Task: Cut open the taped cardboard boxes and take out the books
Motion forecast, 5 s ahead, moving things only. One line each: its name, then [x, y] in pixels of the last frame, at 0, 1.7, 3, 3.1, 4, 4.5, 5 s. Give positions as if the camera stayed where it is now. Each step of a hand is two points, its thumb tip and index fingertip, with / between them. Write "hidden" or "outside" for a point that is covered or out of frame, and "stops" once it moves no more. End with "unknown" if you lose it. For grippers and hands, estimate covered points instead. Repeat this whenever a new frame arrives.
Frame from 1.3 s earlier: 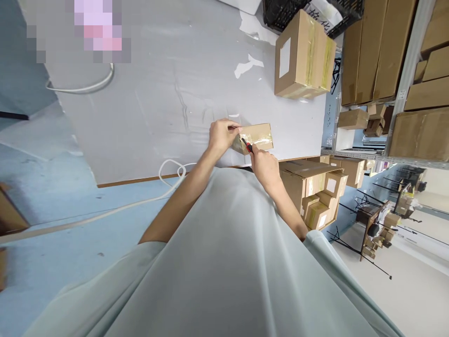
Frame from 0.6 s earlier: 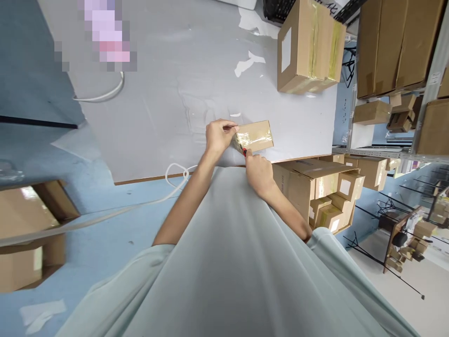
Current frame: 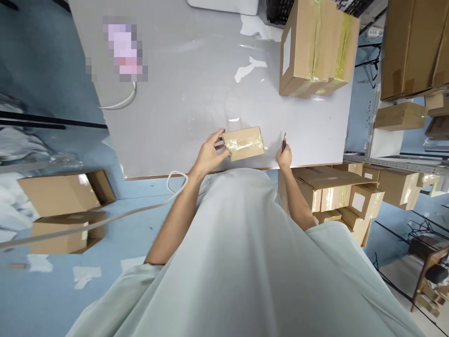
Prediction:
red and black utility knife: [283, 144] hidden [260, 148] [260, 146] [264, 154] [268, 161] [289, 138]
left hand: [233, 150]/[227, 129] [255, 145]/[256, 139] [257, 145]/[261, 138] [257, 146]/[262, 138] [258, 147]/[261, 140] [257, 148]/[258, 141] [229, 148]/[219, 130]

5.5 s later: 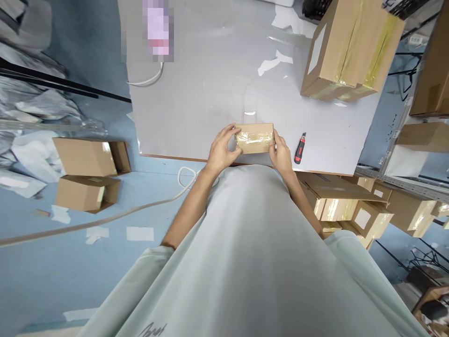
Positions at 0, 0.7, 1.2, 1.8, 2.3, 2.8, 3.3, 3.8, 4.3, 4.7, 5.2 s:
small taped cardboard box: [254, 139] [253, 144] [255, 142] [254, 144] [258, 140] [240, 127] [224, 124] [227, 130] stops
left hand: [241, 147]/[241, 129] [235, 142]/[241, 129] [237, 144]/[240, 126] [245, 146]/[247, 127] [263, 156]/[264, 127] [231, 140]/[220, 109] [209, 134]/[210, 137] [221, 152]/[230, 138] [205, 139]/[199, 124] [217, 132]/[221, 126] [223, 119]/[228, 119]
right hand: [269, 142]/[270, 127] [270, 145]/[273, 131] [271, 144]/[272, 133] [269, 142]/[270, 137] [281, 142]/[276, 153] [253, 146]/[253, 144] [244, 137]/[239, 132] [236, 136]/[240, 126] [253, 142]/[263, 131] [242, 132]/[243, 119] [235, 123]/[234, 121]

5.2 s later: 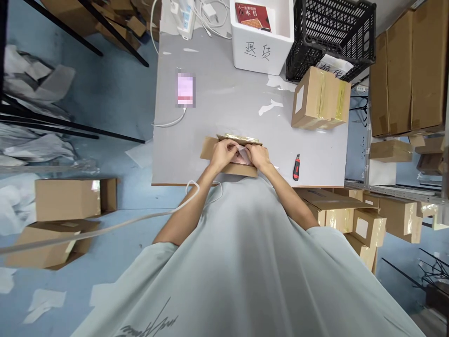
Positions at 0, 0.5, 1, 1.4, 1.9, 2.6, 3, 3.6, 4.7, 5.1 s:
small taped cardboard box: [239, 156] [239, 157] [238, 161] [238, 157] [236, 158] [235, 171] stops
pink illustrated book: [239, 158] [238, 159] [242, 161] [241, 157] [242, 151] [237, 153] [261, 126] [266, 117] [271, 113] [264, 129]
white wrapping sheet: [242, 152] [241, 153] [243, 157] [243, 156] [243, 148] [245, 164] stops
left hand: [237, 147]/[240, 147] [233, 161]/[235, 156] [238, 164]/[238, 165] [233, 158]/[239, 159] [228, 152]/[234, 145] [229, 143]/[222, 133] [246, 140]/[242, 131] [262, 142]/[260, 135] [264, 137]/[264, 130] [238, 121]/[244, 127]
right hand: [246, 149]/[244, 148] [249, 152]/[247, 152] [246, 154]/[245, 156] [244, 160]/[245, 155] [254, 149]/[250, 149] [263, 143]/[255, 149] [273, 135]/[269, 128] [257, 140]/[259, 128] [261, 137]/[260, 125] [282, 135]/[268, 131]

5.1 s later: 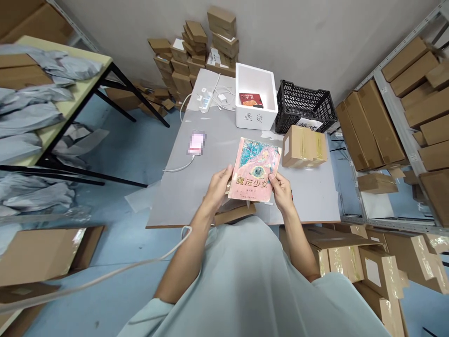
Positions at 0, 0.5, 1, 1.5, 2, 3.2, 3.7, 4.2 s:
pink illustrated book: [255, 170] [254, 169] [257, 165] [254, 171] [250, 163] [249, 176] [242, 179] [250, 180]
left hand: [236, 166]/[241, 169] [243, 172]/[244, 171] [260, 183]/[261, 174] [242, 170]/[247, 170] [245, 169]/[247, 169] [245, 178]/[244, 176] outside [296, 198]/[306, 195]
right hand: [269, 173]/[260, 171] [268, 170]/[263, 165] [254, 173]/[253, 173] [264, 171]/[260, 175] [257, 171]/[258, 164] [253, 173]/[250, 171] [252, 175]/[247, 171] [263, 175]/[261, 176]

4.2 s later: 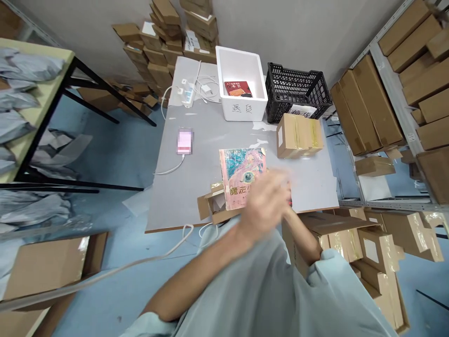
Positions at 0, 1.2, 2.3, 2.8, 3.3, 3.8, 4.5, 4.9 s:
small taped cardboard box: [222, 205] [222, 205] [222, 205] [222, 205] [183, 235] outside hidden hidden
pink illustrated book: [243, 176] [250, 160] [250, 85] [245, 86] stops
white wrapping sheet: [231, 195] [231, 195] [231, 195] [231, 195] [192, 227] outside hidden hidden
left hand: [287, 196]/[298, 192] [236, 164]/[234, 158] [223, 99]/[223, 91] [189, 189]/[194, 196] [164, 250]/[180, 241] outside unknown
right hand: [254, 172]/[253, 172] [253, 161]/[253, 159] [260, 95]/[260, 96] [255, 186]/[256, 184] [216, 214]/[215, 206] outside/[77, 323] outside unknown

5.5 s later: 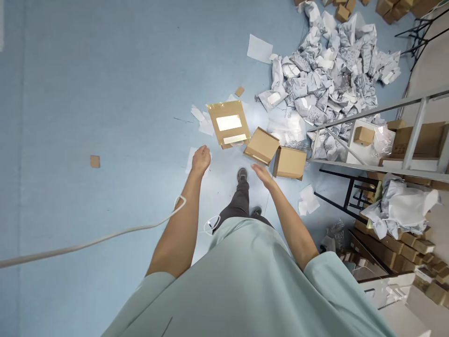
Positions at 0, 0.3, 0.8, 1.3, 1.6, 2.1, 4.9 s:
long cardboard box with yellow tape: outside outside outside outside outside outside [333, 327]
left hand: [213, 143]/[212, 145] [242, 168]/[243, 169] [338, 298]/[335, 290] outside outside outside unknown

